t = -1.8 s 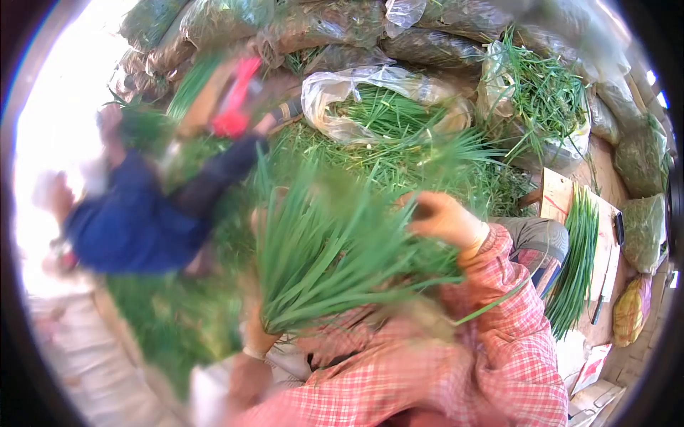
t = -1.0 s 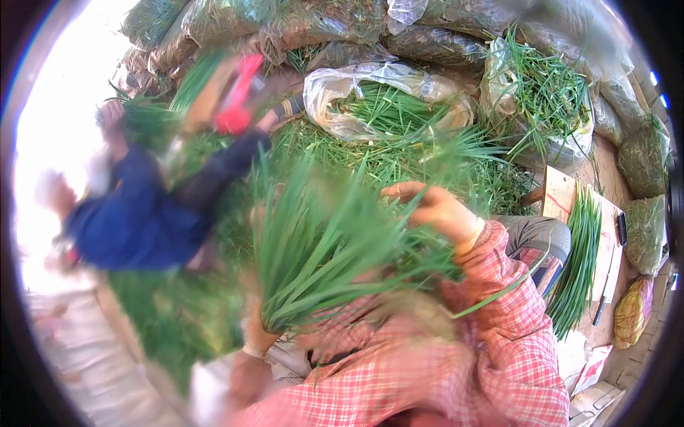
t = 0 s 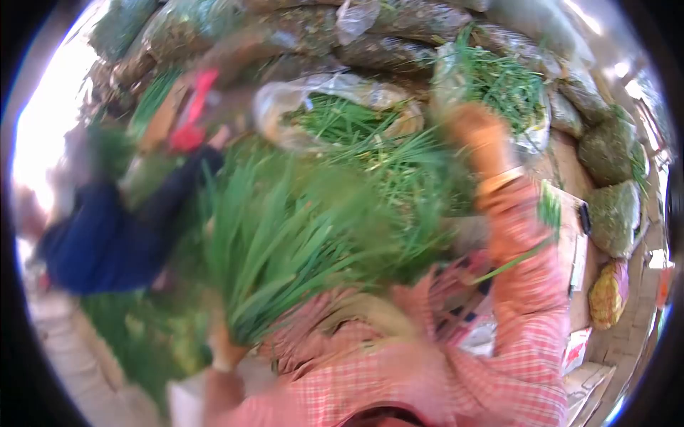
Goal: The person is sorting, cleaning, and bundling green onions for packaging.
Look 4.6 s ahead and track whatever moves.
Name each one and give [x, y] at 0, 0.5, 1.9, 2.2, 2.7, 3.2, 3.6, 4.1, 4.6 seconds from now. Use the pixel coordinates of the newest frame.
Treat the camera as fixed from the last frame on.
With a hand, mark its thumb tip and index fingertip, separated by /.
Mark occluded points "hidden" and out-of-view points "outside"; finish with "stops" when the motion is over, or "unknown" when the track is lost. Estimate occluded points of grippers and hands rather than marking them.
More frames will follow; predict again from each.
bunch of green onions: [273, 256] [271, 253] [272, 258] [260, 234] [357, 130] [384, 135] [310, 209] [302, 206] [317, 228]
left hand: [252, 337]/[227, 308] [260, 338]/[234, 309] [258, 341]/[234, 314] [251, 330]/[222, 306] [325, 267]/[282, 219] [310, 300]/[316, 240] [289, 179]/[328, 151] [242, 180]/[284, 146] [259, 184]/[278, 149]
right hand: [456, 114]/[458, 104] [490, 116]/[489, 103] [540, 62]/[537, 54] [427, 213]/[433, 176] [318, 214]/[315, 186] [414, 230]/[381, 210] [393, 292]/[359, 294] [383, 279]/[362, 286] [389, 287]/[371, 271]

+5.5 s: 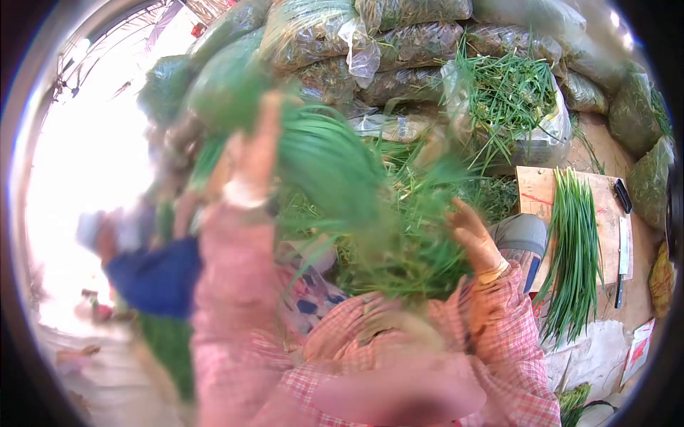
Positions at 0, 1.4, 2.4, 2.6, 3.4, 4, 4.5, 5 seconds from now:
bunch of green onions: [326, 160] [309, 294] [273, 275] [286, 275] [281, 275] [320, 282] [321, 278] [325, 285]
left hand: [294, 121]/[293, 98] [208, 249]/[218, 245] [202, 268]/[208, 265] [203, 288]/[211, 279] [206, 313]/[221, 301] [237, 313]/[249, 308] [252, 315]/[261, 308] [263, 313]/[273, 304]
right hand: [459, 233]/[457, 202] [396, 286]/[389, 287] [328, 287]/[325, 284] [364, 280]/[363, 279] [306, 259]/[311, 250] [386, 193]/[384, 207] [352, 245]/[349, 214] [381, 241]/[381, 248]

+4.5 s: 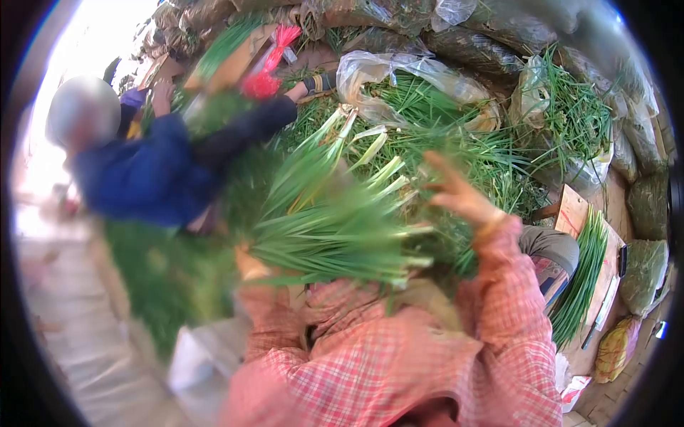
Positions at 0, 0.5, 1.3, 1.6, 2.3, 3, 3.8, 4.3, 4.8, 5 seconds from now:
bunch of green onions: [337, 213] [339, 223] [331, 223] [335, 222] [347, 217] [338, 215] [348, 222] [350, 229] [356, 228] [355, 227]
left hand: [241, 241]/[254, 234] [255, 240]/[270, 232] [232, 248]/[244, 242] [228, 242]/[243, 237] [235, 223]/[254, 219] [235, 213]/[245, 218] [249, 216]/[261, 214] [254, 219]/[268, 215] [270, 225]/[260, 211] [256, 219]/[267, 216]
right hand: [434, 200]/[430, 159] [479, 212]/[474, 219] [395, 225]/[399, 220] [503, 175]/[505, 170] [514, 163]/[516, 150] [355, 162]/[353, 150] [527, 163]/[525, 170] [364, 202]/[349, 176] [436, 167]/[431, 172] [510, 143]/[504, 157]

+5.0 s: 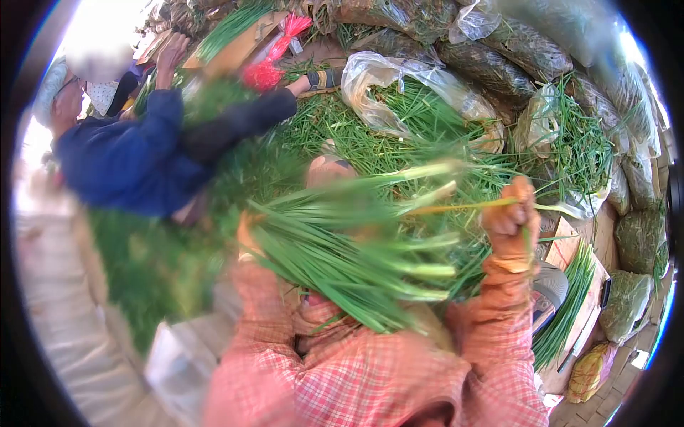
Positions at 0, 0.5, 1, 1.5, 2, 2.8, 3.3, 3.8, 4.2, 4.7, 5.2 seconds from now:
bunch of green onions: [347, 237] [346, 235] [340, 238] [316, 242] [294, 241] [305, 205] [324, 200] [326, 200] [332, 205] [339, 215] [329, 213]
left hand: [244, 219]/[257, 216] [238, 223]/[254, 217] [247, 231]/[242, 220] [210, 227]/[226, 232] [186, 215]/[209, 216] [179, 205]/[192, 198] [215, 221]/[224, 212] [222, 222]/[233, 211] [225, 225]/[237, 212] [230, 226]/[246, 217] [215, 229]/[235, 218]
right hand: [533, 189]/[524, 202] [481, 219]/[483, 202] [470, 223]/[468, 231] [357, 239]/[358, 236] [350, 237]/[354, 225] [349, 293]/[329, 284] [488, 255]/[485, 248] [412, 253]/[408, 247] [387, 243]/[404, 235] [473, 257]/[468, 270] [387, 254]/[393, 235]

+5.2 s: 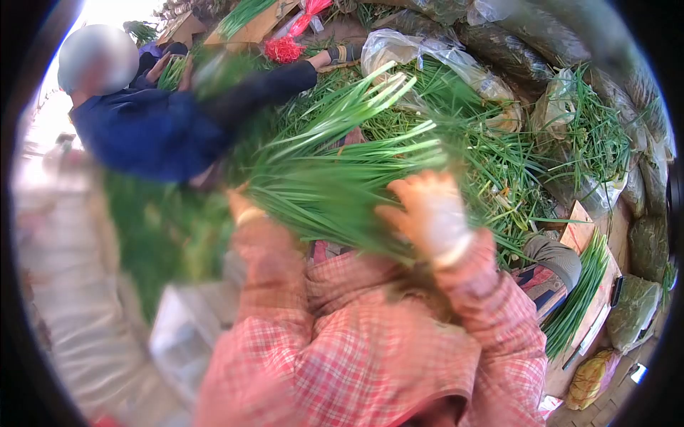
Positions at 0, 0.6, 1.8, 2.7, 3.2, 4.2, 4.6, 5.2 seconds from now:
bunch of green onions: [342, 176] [352, 183] hidden hidden hidden [355, 198] [348, 194] [341, 193]
left hand: [228, 186]/[249, 178] [247, 189]/[265, 184] unknown
right hand: [395, 204]/[401, 185] [508, 220]/[520, 205] [439, 215]/[446, 185] [429, 277]/[443, 265] [434, 276]/[429, 275] [515, 235]/[519, 232] [432, 242]/[423, 248] [403, 237]/[400, 235]

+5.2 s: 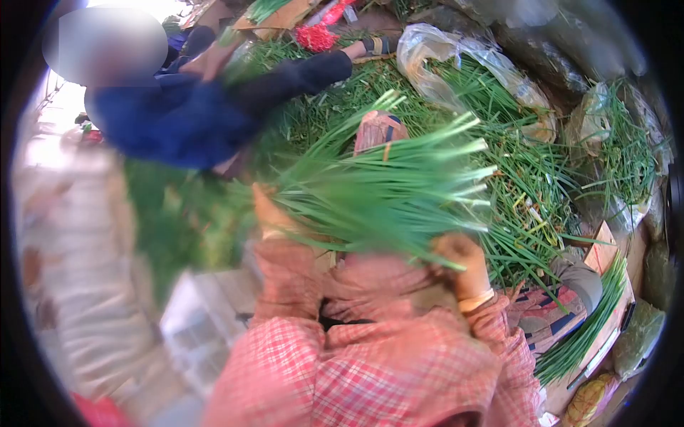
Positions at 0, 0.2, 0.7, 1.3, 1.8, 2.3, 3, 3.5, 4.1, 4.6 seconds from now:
bunch of green onions: [374, 192] [365, 192] [346, 177] [359, 152] [606, 147] [543, 176] [403, 199] [373, 234] [380, 246] [378, 251]
left hand: [257, 185]/[276, 181] [242, 165]/[263, 158] [231, 135]/[258, 114] [225, 68]/[253, 85] [571, 38]/[570, 91] [439, 403]/[484, 379] [342, 292]/[354, 258] [317, 294]/[322, 261] [305, 272]/[311, 261] [304, 273]/[312, 253]
right hand: [440, 248]/[437, 245] [449, 256]/[447, 256] [442, 170]/[435, 159] [604, 175]/[602, 161] [561, 194]/[463, 169] [535, 208]/[509, 187] [418, 237]/[407, 229] [512, 171]/[501, 179] [499, 174]/[496, 172] [454, 213]/[458, 211]

